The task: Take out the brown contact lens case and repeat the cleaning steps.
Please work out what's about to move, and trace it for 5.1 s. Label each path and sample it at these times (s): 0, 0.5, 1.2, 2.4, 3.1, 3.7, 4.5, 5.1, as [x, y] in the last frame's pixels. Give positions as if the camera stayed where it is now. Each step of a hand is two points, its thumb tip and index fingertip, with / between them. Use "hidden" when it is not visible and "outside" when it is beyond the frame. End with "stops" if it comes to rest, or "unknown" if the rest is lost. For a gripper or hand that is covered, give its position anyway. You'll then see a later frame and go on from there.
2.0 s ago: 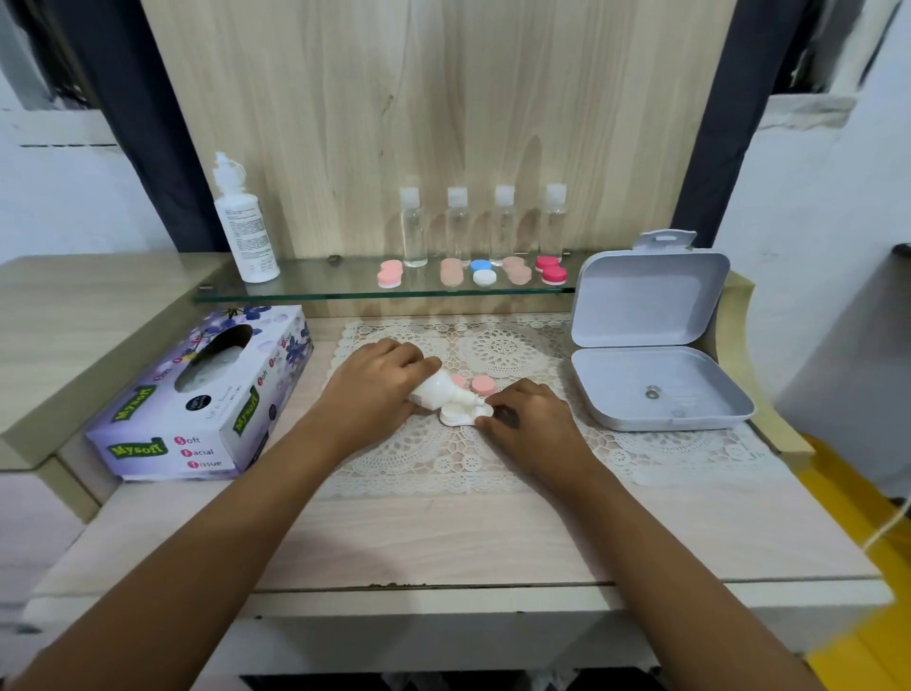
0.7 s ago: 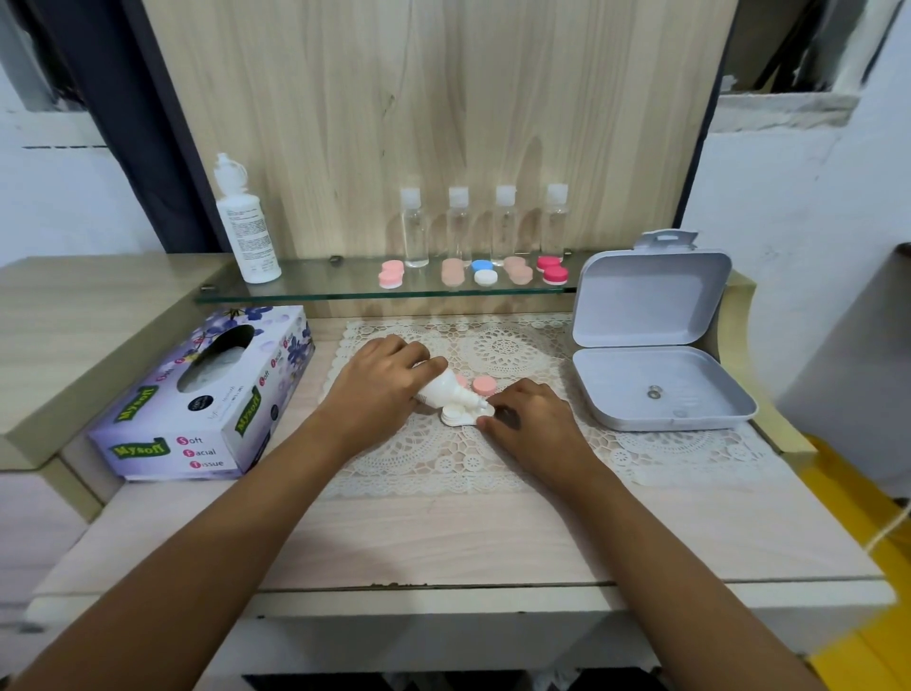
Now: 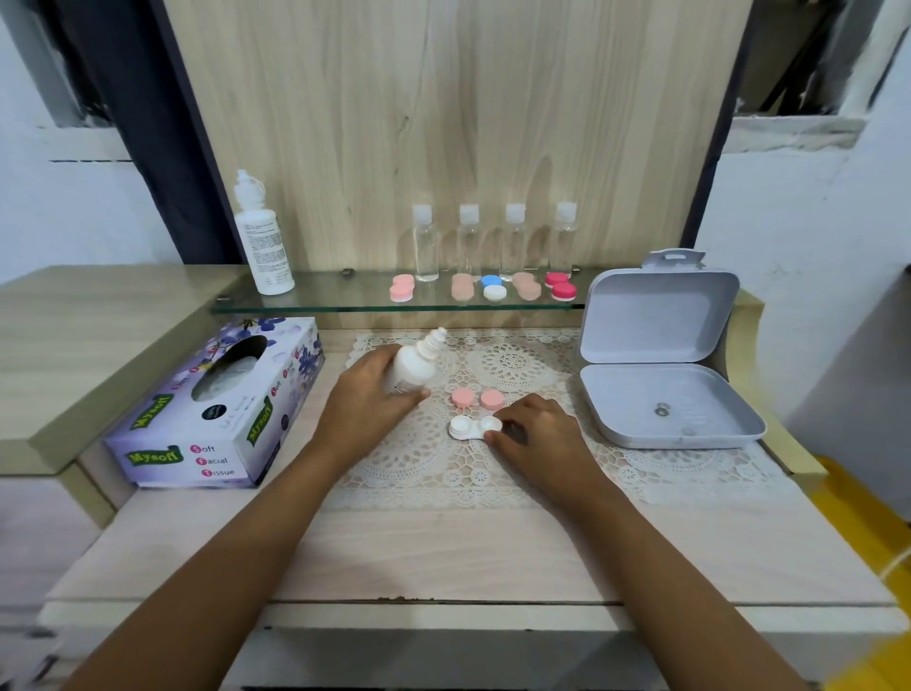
small white solution bottle: [410, 366] [378, 364] stops
pink lens case cap: [463, 398] [463, 398] [463, 398] [461, 422] stops
left hand: [429, 387]/[409, 346] [408, 369]/[374, 349] [458, 394]/[458, 372] [469, 426]/[477, 409] [468, 428]/[471, 405] [473, 430]/[461, 416] [470, 429]/[471, 413] [467, 433]/[475, 413]

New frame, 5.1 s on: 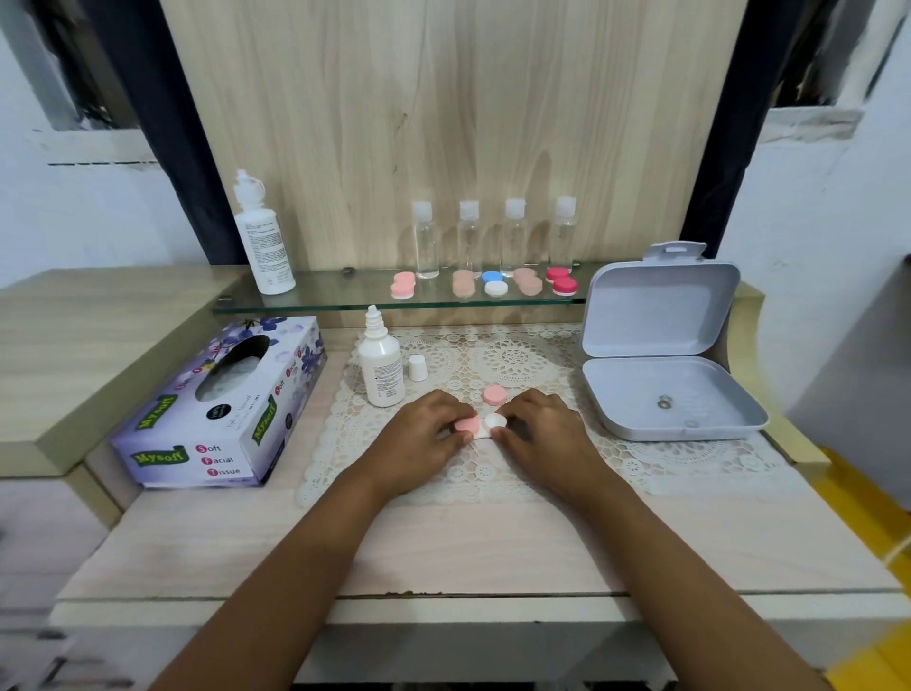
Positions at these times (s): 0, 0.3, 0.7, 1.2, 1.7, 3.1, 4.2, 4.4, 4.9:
white contact lens case base: [481, 426] [482, 426] [479, 427] [479, 427] [480, 430] [479, 431] [460, 292] [435, 276] [433, 287]
pink lens case cap: [467, 425] [468, 425] [465, 423] [463, 423] [464, 423] [464, 424] [454, 279] [432, 264] [432, 275]
pink lens case cap: [494, 395] [494, 395] [494, 395] [492, 394] [495, 416] [493, 421] [467, 291] [439, 274] [433, 284]
left hand: [470, 428]/[478, 409] [470, 428]/[476, 401] [474, 429]/[473, 417] [474, 430]/[474, 413] [475, 431]/[475, 413] [477, 432]/[475, 415] [473, 423]/[459, 393] stops
right hand: [492, 424]/[492, 415] [492, 423]/[491, 412] [504, 402]/[502, 386] [491, 397]/[499, 398] [494, 420]/[486, 397] [484, 433]/[489, 415] [457, 292]/[467, 286] [425, 274]/[447, 266] [416, 282]/[446, 271]

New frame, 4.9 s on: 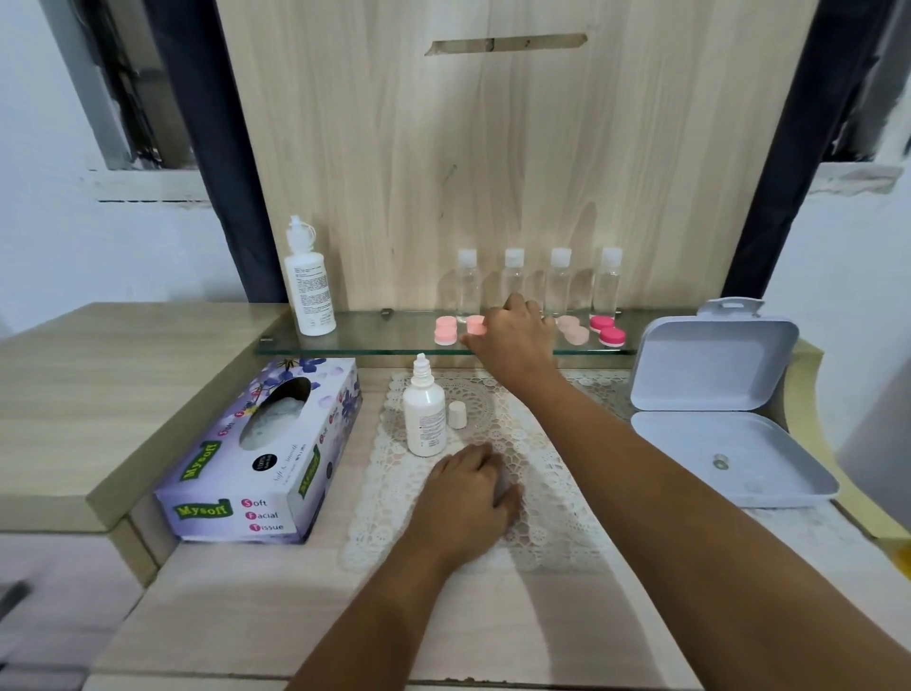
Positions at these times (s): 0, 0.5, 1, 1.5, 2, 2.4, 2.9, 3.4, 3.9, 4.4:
clear contact lens case base: hidden [507, 333] [506, 326] [540, 466] [535, 483] stops
brown lens case cap: hidden [504, 323] [501, 315] [528, 456] [521, 478] [521, 482] [518, 483] [522, 484] [513, 462] [512, 448]
brown lens case cap: hidden [510, 331] [512, 328] [554, 462] [548, 476] stops
left hand: [521, 484]/[503, 449] [518, 478]/[504, 441] [519, 477]/[503, 440] [518, 478]/[504, 436] [531, 482]/[523, 450] [537, 491]/[525, 473] [520, 490]/[525, 445] [521, 492]/[530, 451] [522, 464]/[521, 437] [512, 454]/[526, 422]
right hand: [461, 329]/[489, 316] [495, 325]/[521, 316] [508, 331]/[524, 321] [555, 468]/[545, 448] [542, 484]/[535, 456] [536, 487]/[538, 473] [541, 490]/[537, 478] stops

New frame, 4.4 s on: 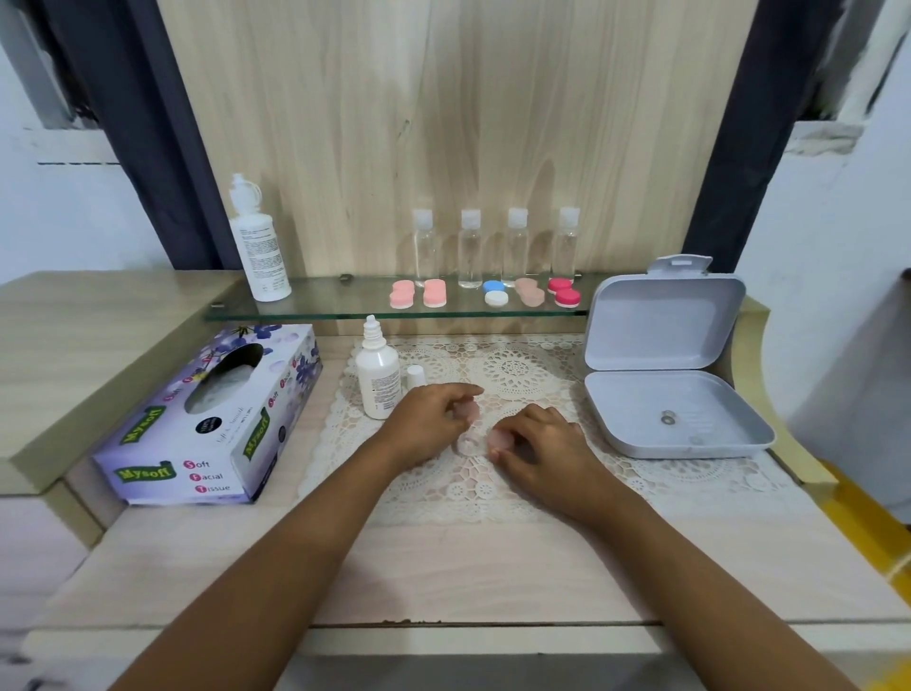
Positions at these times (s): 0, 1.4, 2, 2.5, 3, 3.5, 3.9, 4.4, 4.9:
clear contact lens case base: [483, 445] [480, 452] [480, 451] [480, 451] [481, 450] [483, 447] [485, 441] [576, 392] [545, 404]
brown lens case cap: [498, 440] [496, 447] [497, 443] [500, 441] [506, 412] stops
left hand: [467, 415]/[482, 384] [475, 459]/[470, 443] [476, 458]/[471, 442] [477, 457]/[470, 440] [476, 456]/[471, 441] [476, 457]/[469, 440] [480, 451]/[462, 405] [471, 443]/[455, 405] [470, 443]/[455, 406]
right hand: [490, 449]/[489, 435] [492, 454]/[479, 432] [499, 449]/[484, 420] [497, 446]/[489, 425] [502, 409]/[510, 406] [501, 414]/[505, 398] [497, 447]/[494, 426] [564, 403]/[567, 375] [702, 426]/[664, 396]

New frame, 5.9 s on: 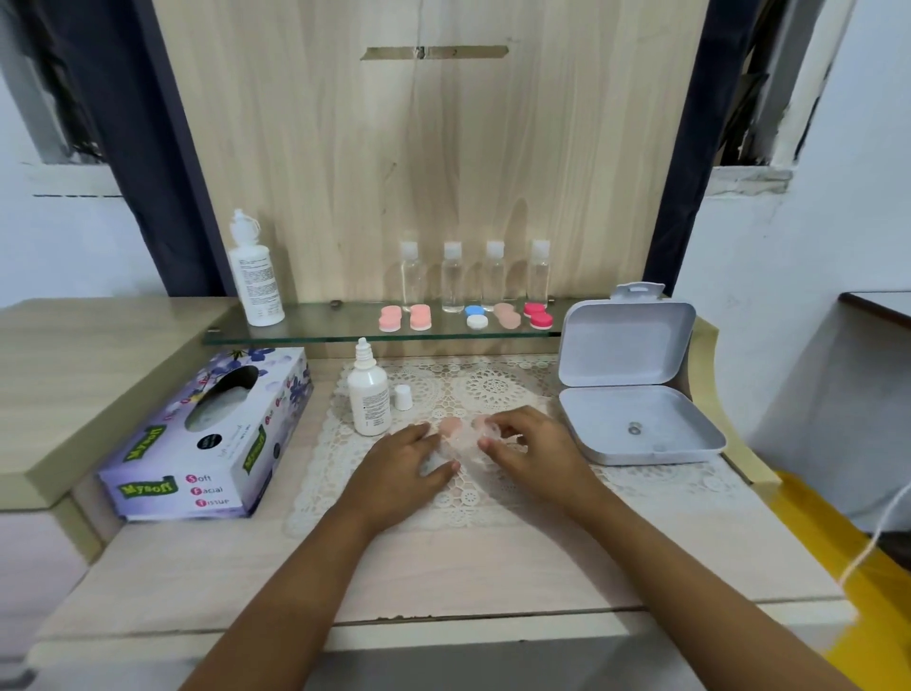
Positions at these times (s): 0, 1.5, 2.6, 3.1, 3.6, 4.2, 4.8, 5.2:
white facial tissue: hidden hidden [251, 384] [279, 352] [432, 466] [457, 460] [459, 457] [462, 449]
left hand: [458, 458]/[443, 422] [231, 404]/[250, 406] [263, 382]/[263, 379] [262, 311]/[283, 314] [446, 418]/[455, 429] [469, 448]/[464, 450] [461, 446]/[463, 448] [471, 456]/[463, 458]
right hand: [480, 436]/[483, 415] [482, 456]/[483, 439] [483, 456]/[482, 436] [482, 455]/[481, 435] [485, 456]/[484, 449] [484, 457]/[482, 445] [484, 461]/[479, 451] [483, 461]/[477, 452]

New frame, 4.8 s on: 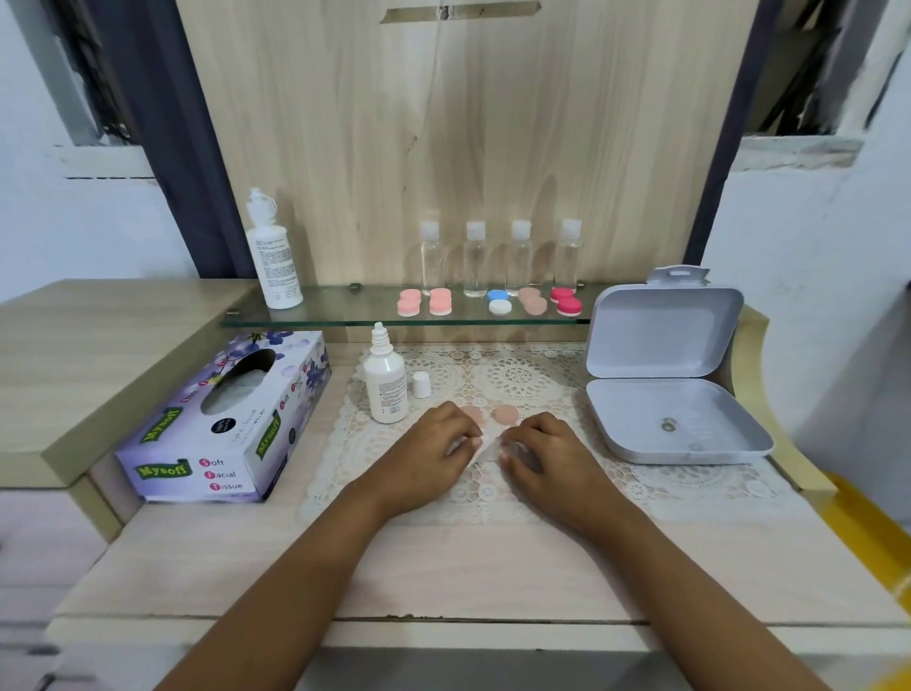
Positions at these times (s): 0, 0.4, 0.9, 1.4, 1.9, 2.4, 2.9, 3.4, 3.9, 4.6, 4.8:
clear contact lens case base: [497, 446] [496, 447] [493, 450] [494, 448] [493, 448] [493, 446] [485, 446] [485, 446] [479, 452] stops
white facial tissue: [477, 449] [480, 441] [479, 444] [480, 449] [477, 447] [459, 436] [476, 424] [518, 429] [500, 451] stops
left hand: [479, 437]/[481, 440] [489, 449]/[481, 451] [476, 453]/[481, 449] [479, 465]/[470, 455] [482, 459]/[472, 459] [469, 441]/[476, 429] [477, 414]/[479, 417] [469, 414]/[480, 413] [485, 448]/[483, 430] stops
right hand: [503, 454]/[498, 443] [502, 454]/[496, 444] [504, 453]/[497, 444] [499, 453]/[499, 449] [502, 453]/[494, 447] [500, 452]/[499, 440] [491, 435]/[494, 405] [536, 414]/[527, 404] [505, 438]/[501, 447] [511, 443]/[501, 446] [505, 446]/[496, 442]

